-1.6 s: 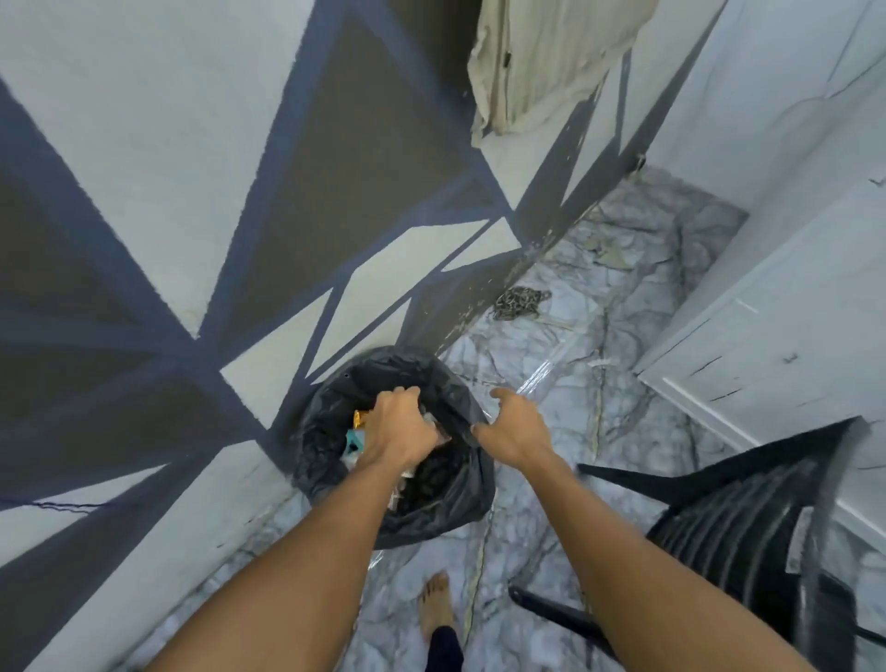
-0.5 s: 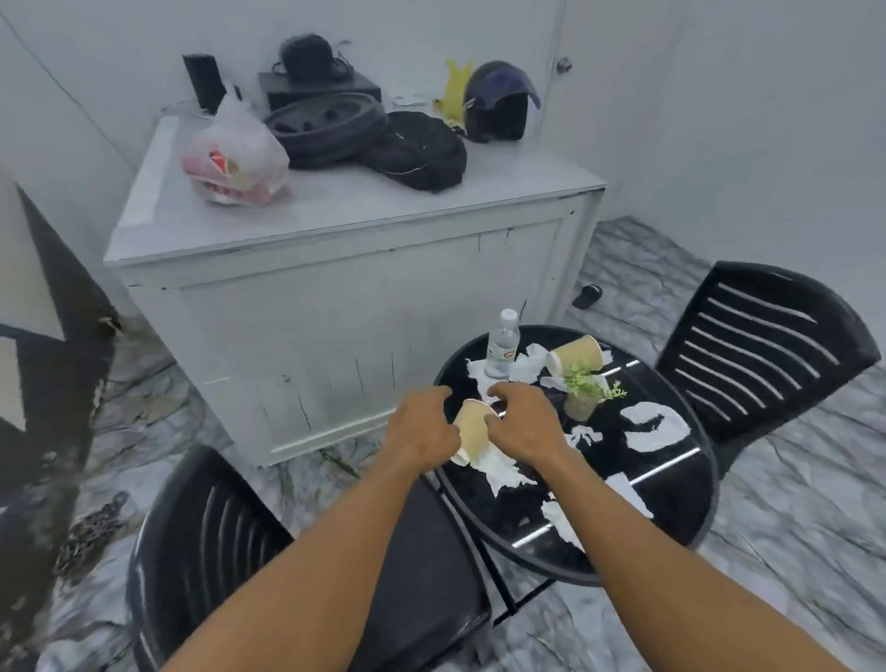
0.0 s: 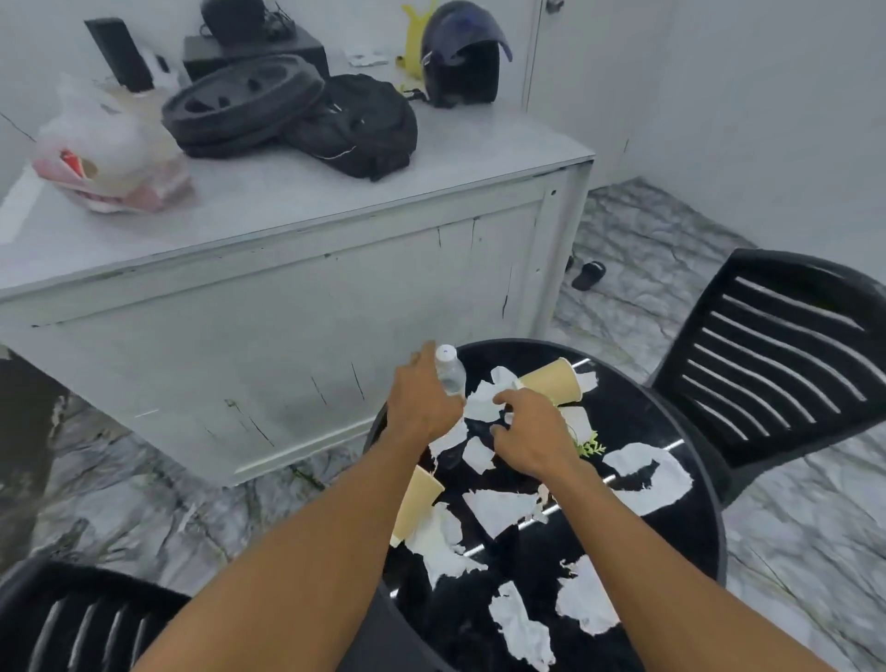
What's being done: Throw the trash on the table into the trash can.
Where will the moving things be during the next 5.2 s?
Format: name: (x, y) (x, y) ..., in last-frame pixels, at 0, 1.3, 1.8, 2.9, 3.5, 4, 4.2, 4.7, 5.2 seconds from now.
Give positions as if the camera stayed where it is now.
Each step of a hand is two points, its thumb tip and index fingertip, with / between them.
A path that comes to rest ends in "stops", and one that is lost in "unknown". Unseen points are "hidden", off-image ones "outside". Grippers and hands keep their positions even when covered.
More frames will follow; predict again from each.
clear water bottle with white cap: (448, 373) outside outside hidden hidden hidden hidden hidden hidden
brown paper cup: (415, 502) (415, 502) (415, 502) (415, 502) hidden hidden hidden (449, 444) (317, 409)
brown paper cup: (550, 384) (550, 384) (550, 384) (550, 384) (550, 384) (550, 384) (545, 386) (534, 391) (355, 383)
right hand: (495, 425)/(495, 397) outside outside outside (292, 604)/(283, 558) (506, 407)/(497, 385) (531, 379)/(517, 367) (552, 390)/(532, 377) (365, 406)/(360, 379)

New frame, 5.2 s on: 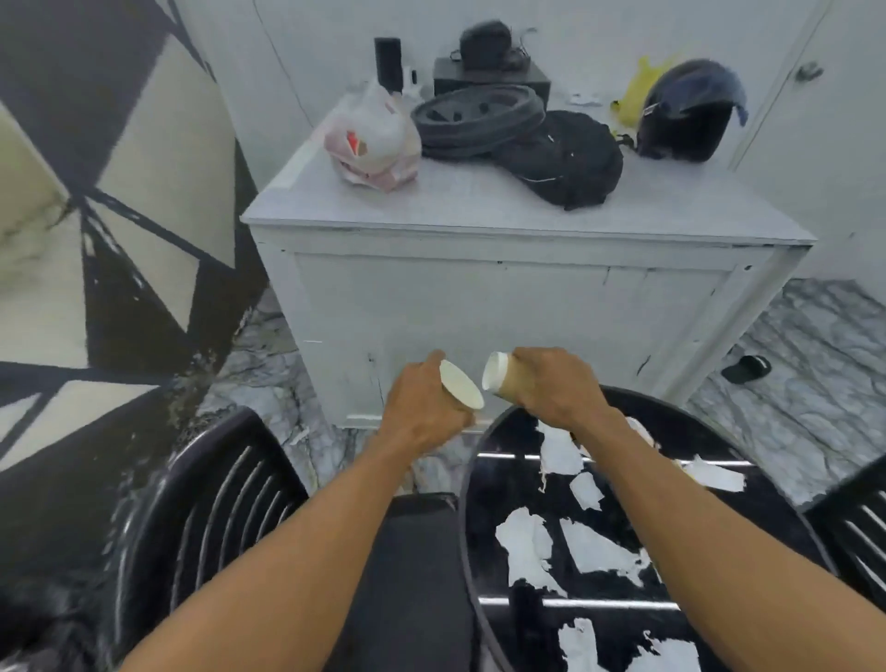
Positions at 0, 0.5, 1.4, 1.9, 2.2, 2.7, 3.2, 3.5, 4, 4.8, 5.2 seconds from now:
brown paper cup: (455, 387) (3, 482) outside outside outside stops
brown paper cup: (508, 376) outside outside outside outside hidden hidden hidden hidden hidden hidden
bunch of torn white tissues: (602, 568) (602, 568) (602, 568) (602, 568) (602, 568) (602, 568) (602, 568) (602, 568) (611, 590) (708, 590) (666, 579)
left hand: (476, 417)/(451, 379) outside outside outside outside outside (172, 537)/(192, 489) (461, 554)/(473, 526) (551, 571)/(563, 580) (642, 575)/(661, 564) (603, 565)/(611, 579)
right hand: (517, 396)/(521, 372) outside outside outside outside outside (184, 523)/(204, 485) (493, 555)/(499, 531) (640, 664)/(648, 644) (773, 645)/(766, 592) (708, 620)/(691, 578)

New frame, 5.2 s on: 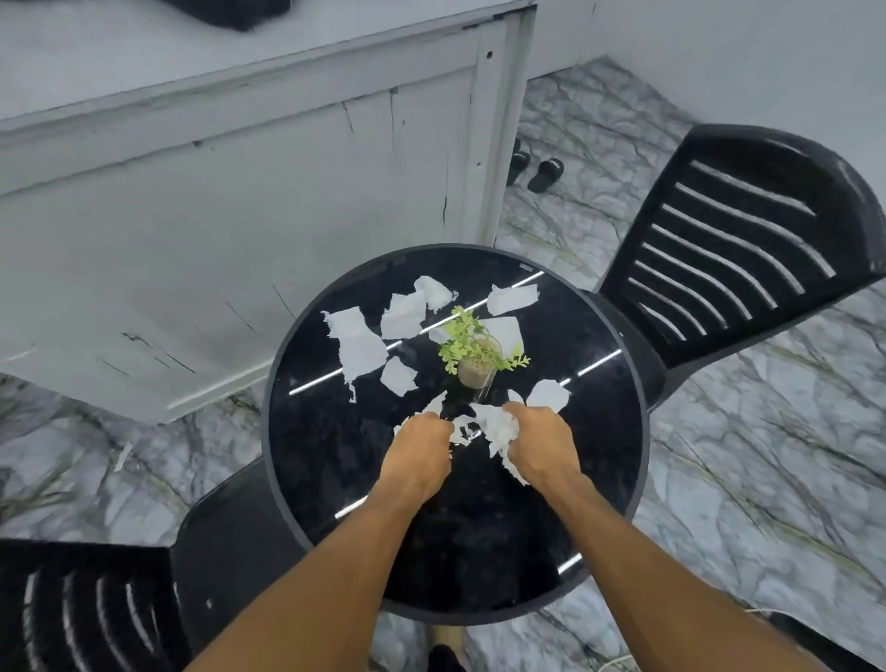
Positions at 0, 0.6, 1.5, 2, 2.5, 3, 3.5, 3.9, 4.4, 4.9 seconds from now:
bunch of torn white tissues: (487, 423) (179, 470) outside outside outside outside stops
left hand: (428, 445)/(438, 453) (33, 563)/(49, 580) unknown
right hand: (526, 440)/(507, 409) (148, 533)/(135, 521) outside outside outside outside outside (24, 611)/(22, 559) (419, 334)/(412, 314) (478, 291)/(471, 292)

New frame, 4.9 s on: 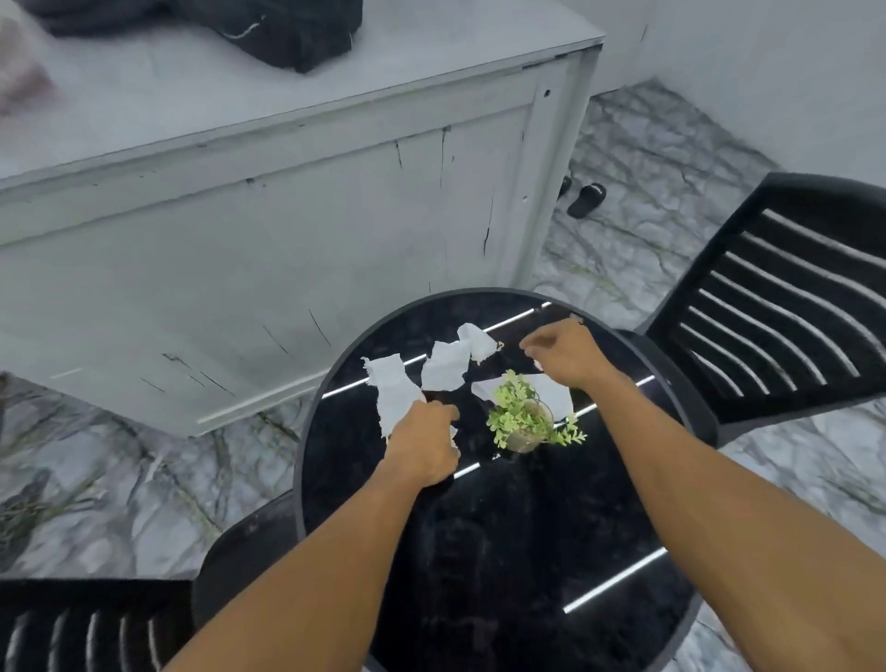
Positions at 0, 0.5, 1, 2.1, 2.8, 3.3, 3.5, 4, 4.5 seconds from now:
bunch of white tissue scraps: (446, 377) (449, 380) (456, 375) (355, 336) outside outside outside outside outside
left hand: (450, 447)/(454, 416) (452, 444)/(442, 414) (406, 418)/(413, 405) (309, 352)/(312, 328) outside outside outside outside outside
right hand: (530, 351)/(522, 351) (548, 394)/(532, 395) (553, 376)/(540, 370) (357, 334)/(350, 324) outside outside outside outside outside

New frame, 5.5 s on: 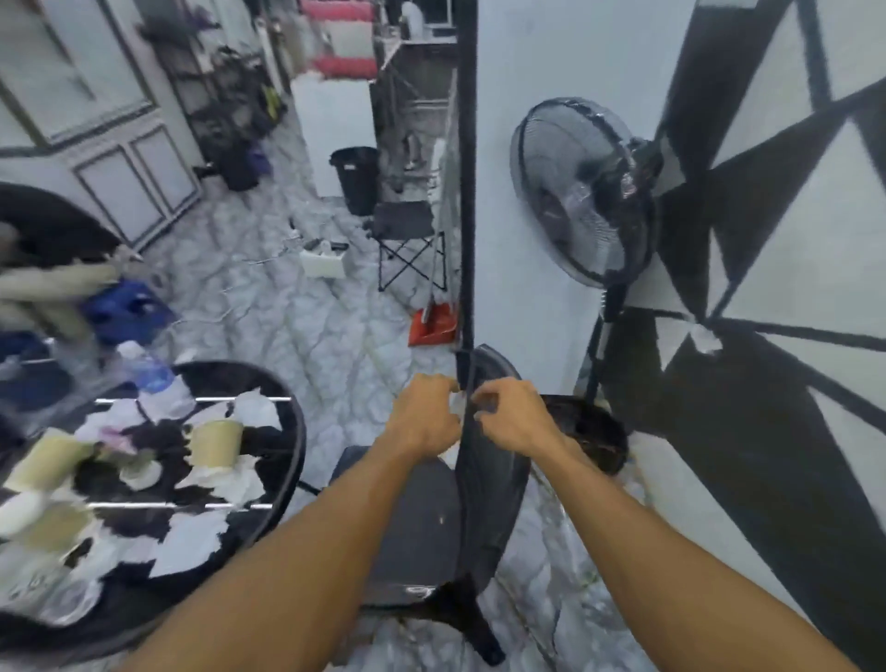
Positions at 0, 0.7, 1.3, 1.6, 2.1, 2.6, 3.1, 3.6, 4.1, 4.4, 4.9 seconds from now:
brown paper cup: (215, 443) (215, 443) (189, 450) (188, 462) (160, 458) (235, 381) (596, 361) outside outside outside outside
clear water bottle with white cap: (42, 587) (42, 587) (42, 587) (50, 598) (79, 544) (179, 404) (532, 347) outside outside outside outside
left hand: (455, 418)/(458, 392) (193, 525)/(185, 501) (122, 477)/(121, 471) (0, 553)/outside (35, 524)/(30, 493) (171, 380)/(152, 369) (553, 350)/(546, 314) outside outside outside outside
right hand: (482, 417)/(471, 404) (227, 502)/(214, 489) (183, 481)/(177, 427) (191, 483)/(175, 442) (171, 485)/(144, 442) (230, 411)/(226, 355) (570, 403)/(612, 332) outside outside outside outside

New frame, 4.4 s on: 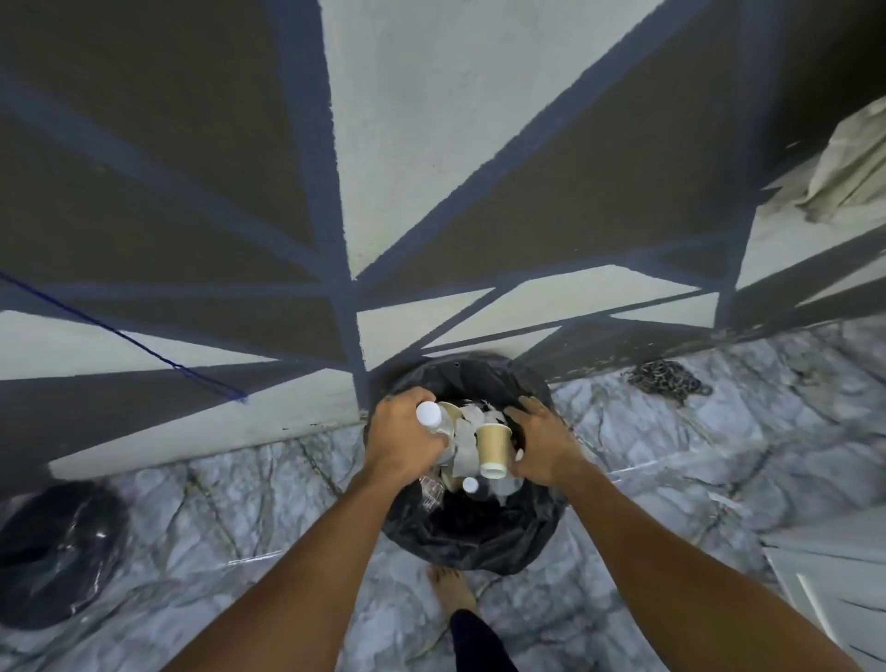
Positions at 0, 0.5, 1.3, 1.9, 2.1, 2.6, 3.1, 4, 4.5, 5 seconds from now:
clear water bottle with white cap: (436, 428) (478, 404) hidden hidden hidden hidden hidden hidden hidden hidden
left hand: (446, 442)/(441, 413) (483, 430)/(486, 388) (245, 514)/(232, 460) unknown
right hand: (505, 468)/(507, 402) (531, 451)/(524, 399) (283, 494)/(255, 458) unknown

